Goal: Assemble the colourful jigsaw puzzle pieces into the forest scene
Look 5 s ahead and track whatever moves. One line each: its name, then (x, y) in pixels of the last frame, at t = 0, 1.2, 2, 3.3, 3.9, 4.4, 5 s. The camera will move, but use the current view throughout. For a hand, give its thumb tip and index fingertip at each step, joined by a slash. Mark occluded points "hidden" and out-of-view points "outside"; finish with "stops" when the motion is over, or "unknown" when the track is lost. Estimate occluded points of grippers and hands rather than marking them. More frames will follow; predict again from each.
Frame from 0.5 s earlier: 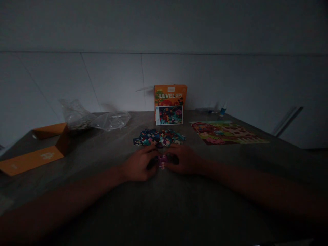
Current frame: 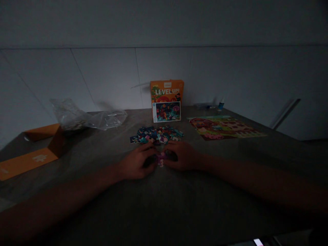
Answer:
teal and peach jigsaw piece: hidden (157, 145) (161, 148) (169, 148) (166, 147) (161, 148) (160, 150)
left hand: (156, 164)/(161, 158) (150, 147)/(149, 143) (159, 159)/(157, 146) (157, 167)/(159, 165) (159, 167)/(161, 161) (155, 151)/(153, 150) (153, 149)/(156, 146)
right hand: (164, 162)/(163, 155) (163, 154)/(163, 148) (166, 145)/(172, 151) (170, 142)/(172, 147) (168, 143)/(169, 146) (164, 152)/(171, 154) (166, 150)/(168, 153)

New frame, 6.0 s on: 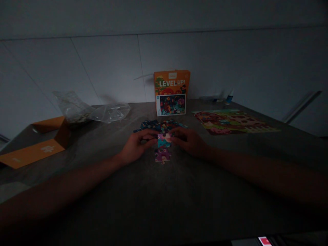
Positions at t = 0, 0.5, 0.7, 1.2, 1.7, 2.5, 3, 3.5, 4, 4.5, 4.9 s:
teal and peach jigsaw piece: (165, 140) (164, 142) (164, 146) (164, 169) stops
left hand: (158, 140)/(159, 135) (159, 141)/(158, 137) (157, 141)/(158, 138) (160, 157)/(163, 156) (160, 162)/(164, 157) (159, 163)/(163, 162) stops
right hand: (170, 139)/(168, 136) (167, 152)/(165, 138) (169, 157)/(168, 146) (172, 179)/(170, 171) unknown

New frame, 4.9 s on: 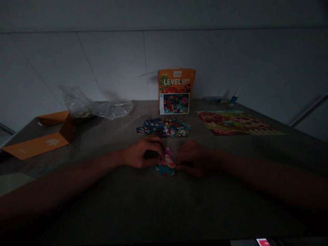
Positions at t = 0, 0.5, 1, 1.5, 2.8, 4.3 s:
left hand: (162, 162)/(164, 162) (162, 162)/(165, 162) (162, 162)/(165, 163) (161, 163)/(168, 166) (154, 143)/(159, 141) (156, 152)/(171, 142)
right hand: (176, 169)/(182, 169) (176, 168)/(182, 169) (176, 168)/(182, 169) (176, 169)/(181, 171) (184, 136)/(182, 126) (177, 142)/(176, 146)

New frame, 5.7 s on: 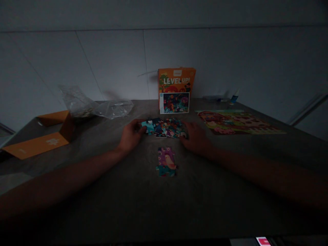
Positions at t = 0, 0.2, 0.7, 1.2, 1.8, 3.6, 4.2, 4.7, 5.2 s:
teal and cream jigsaw piece: hidden hidden hidden (169, 133) (161, 130) hidden hidden hidden hidden
left hand: (145, 127)/(145, 122) (142, 130)/(142, 123) (152, 136)/(155, 125) (158, 149)/(173, 139) (157, 137)/(160, 127) (153, 138)/(161, 126) (152, 138)/(159, 125) (156, 136)/(161, 135) (159, 138)/(162, 129)
right hand: (181, 136)/(181, 123) (182, 136)/(181, 124) (181, 134)/(180, 121) (172, 142)/(170, 124) (176, 136)/(175, 121) unknown

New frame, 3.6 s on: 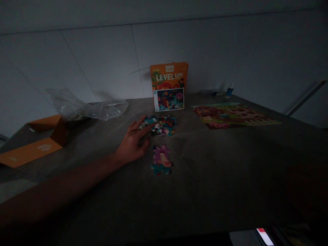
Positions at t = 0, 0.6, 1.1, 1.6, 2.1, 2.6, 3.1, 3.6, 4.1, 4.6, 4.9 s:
teal patterned jigsaw piece: hidden hidden (161, 128) (158, 133) (145, 125) (134, 130) hidden hidden hidden hidden hidden
purple, pink and teal jigsaw piece: hidden hidden hidden hidden hidden (167, 130) (161, 133) (161, 138) (136, 129) hidden hidden
left hand: (146, 138)/(154, 124) (145, 137)/(152, 123) (149, 135)/(155, 134) (152, 137)/(156, 127) (146, 126)/(143, 130) (134, 126)/(137, 126) (151, 139)/(154, 122) (155, 146)/(159, 137) (140, 128)/(139, 123) (146, 134)/(148, 123) (152, 143)/(160, 127)

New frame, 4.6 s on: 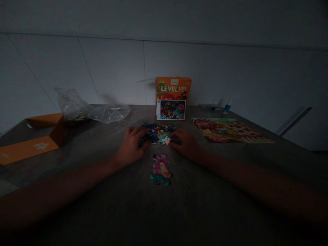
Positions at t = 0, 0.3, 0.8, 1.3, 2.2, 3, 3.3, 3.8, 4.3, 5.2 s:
teal jigsaw piece with white figure: (165, 139) (164, 143) (164, 150) (164, 152) (150, 130) hidden hidden hidden hidden hidden
left hand: (148, 141)/(151, 131) (154, 152)/(163, 136) (158, 156)/(164, 144) (157, 154)/(159, 153) (147, 136)/(144, 137) (142, 137)/(146, 137) (153, 151)/(159, 151) (152, 150)/(159, 148) (150, 149)/(161, 145) (152, 152)/(162, 145)
right hand: (170, 142)/(169, 139) (170, 142)/(165, 139) (168, 145)/(167, 143) (168, 148)/(165, 147) (171, 142)/(169, 134) (169, 144)/(164, 140) (170, 144)/(165, 142) (169, 148)/(161, 146) stops

